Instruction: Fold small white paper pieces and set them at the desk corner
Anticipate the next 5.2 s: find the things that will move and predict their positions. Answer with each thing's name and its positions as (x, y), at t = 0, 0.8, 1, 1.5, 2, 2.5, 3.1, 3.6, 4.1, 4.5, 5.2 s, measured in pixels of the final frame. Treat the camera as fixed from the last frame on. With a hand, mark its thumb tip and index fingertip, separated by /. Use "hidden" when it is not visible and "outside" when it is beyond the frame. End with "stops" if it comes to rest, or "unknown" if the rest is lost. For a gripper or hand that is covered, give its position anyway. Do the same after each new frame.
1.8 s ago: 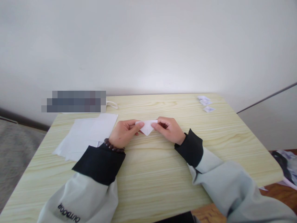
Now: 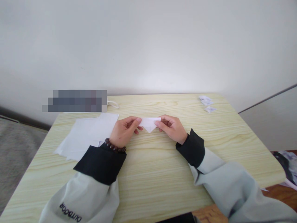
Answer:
left hand: (141, 119)/(143, 123) (147, 126)/(145, 123) (146, 125)/(146, 124) (144, 127)/(147, 127) (143, 126)/(146, 124) (143, 126)/(146, 124) (142, 125)/(145, 124) (142, 125)/(144, 125) (144, 127)/(149, 126) (147, 127)/(149, 125) (148, 128)/(150, 128)
right hand: (155, 123)/(156, 125) (153, 125)/(154, 124) (154, 125)/(154, 124) (157, 126)/(154, 126) (155, 125)/(153, 126) (155, 124)/(149, 122) (156, 124)/(149, 122) (160, 126)/(150, 131) (164, 125)/(157, 130) (154, 130)/(151, 126) (153, 130)/(150, 130)

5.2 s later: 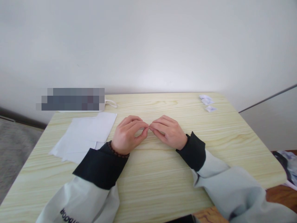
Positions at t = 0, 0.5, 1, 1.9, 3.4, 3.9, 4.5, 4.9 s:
left hand: (147, 128)/(149, 128) (141, 125)/(143, 124) (146, 128)/(147, 128) (144, 127)/(145, 127) (148, 128)/(147, 128) (139, 121)/(140, 120) (148, 130)/(147, 123) (144, 126)/(145, 124)
right hand: (152, 130)/(149, 130) (157, 125)/(154, 126) (154, 129)/(152, 131) (156, 129)/(150, 124) (152, 128)/(150, 129) (159, 124)/(154, 122) (155, 125)/(154, 126) (155, 124)/(154, 125)

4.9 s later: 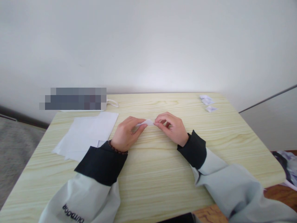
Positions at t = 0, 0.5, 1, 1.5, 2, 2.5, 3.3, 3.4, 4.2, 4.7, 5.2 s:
small folded white paper: (149, 123) (150, 123) (149, 124) (149, 124) (149, 122) (149, 124) (150, 123) (151, 123) (151, 122) (149, 126) (145, 129)
left hand: (146, 125)/(146, 123) (145, 125)/(147, 123) (145, 124)/(146, 124) (143, 123)/(145, 124) (145, 124)/(146, 123) (144, 124)/(144, 123) (147, 126)/(148, 125) (147, 126)/(148, 125) (146, 125)/(148, 123) (148, 128)/(149, 127) (150, 127)/(150, 129)
right hand: (157, 124)/(155, 124) (155, 126)/(155, 126) (155, 127)/(155, 128) (154, 129)/(151, 126) (156, 125)/(152, 125) (158, 124)/(154, 124) (155, 126)/(152, 126) (155, 125)/(154, 126) (156, 124)/(154, 125) (154, 127)/(153, 126) (155, 132)/(151, 131)

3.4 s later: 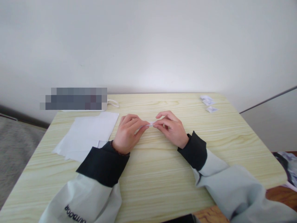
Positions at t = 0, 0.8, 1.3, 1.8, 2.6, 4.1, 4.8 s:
small folded white paper: (151, 123) (151, 122) (150, 126) (146, 130) (145, 132) (146, 132) (149, 122)
left hand: (148, 126)/(149, 125) (147, 126)/(148, 124) (149, 128)/(150, 128) (151, 128)/(150, 130) (152, 131)/(151, 133) (151, 132)/(151, 134) (150, 128)/(148, 120)
right hand: (156, 125)/(154, 126) (157, 124)/(155, 125) (155, 127)/(153, 126) (156, 132)/(152, 132) (155, 133)/(154, 136) (156, 134)/(154, 138) (159, 124)/(159, 130)

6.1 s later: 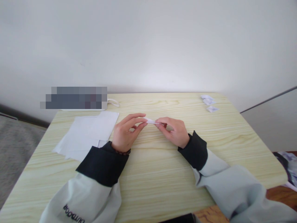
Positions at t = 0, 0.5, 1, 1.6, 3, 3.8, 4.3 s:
right hand: (158, 125)/(155, 125) (158, 125)/(154, 125) (158, 127)/(153, 127) (157, 125)/(156, 123) (160, 121)/(155, 119) stops

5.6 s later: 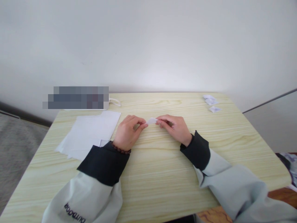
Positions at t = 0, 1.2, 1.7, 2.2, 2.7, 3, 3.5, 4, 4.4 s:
left hand: (147, 124)/(145, 124) (148, 125)/(145, 123) (149, 125)/(146, 123) (147, 123)/(145, 119) (149, 124)/(148, 121) (148, 123)/(147, 121) (152, 130)/(151, 122) stops
right hand: (158, 122)/(155, 122) (158, 122)/(156, 120) (162, 121)/(156, 119) (159, 125)/(155, 120) (159, 121)/(157, 122) (158, 123)/(156, 123) (158, 127)/(153, 119) (156, 129)/(153, 118) (156, 130)/(154, 120)

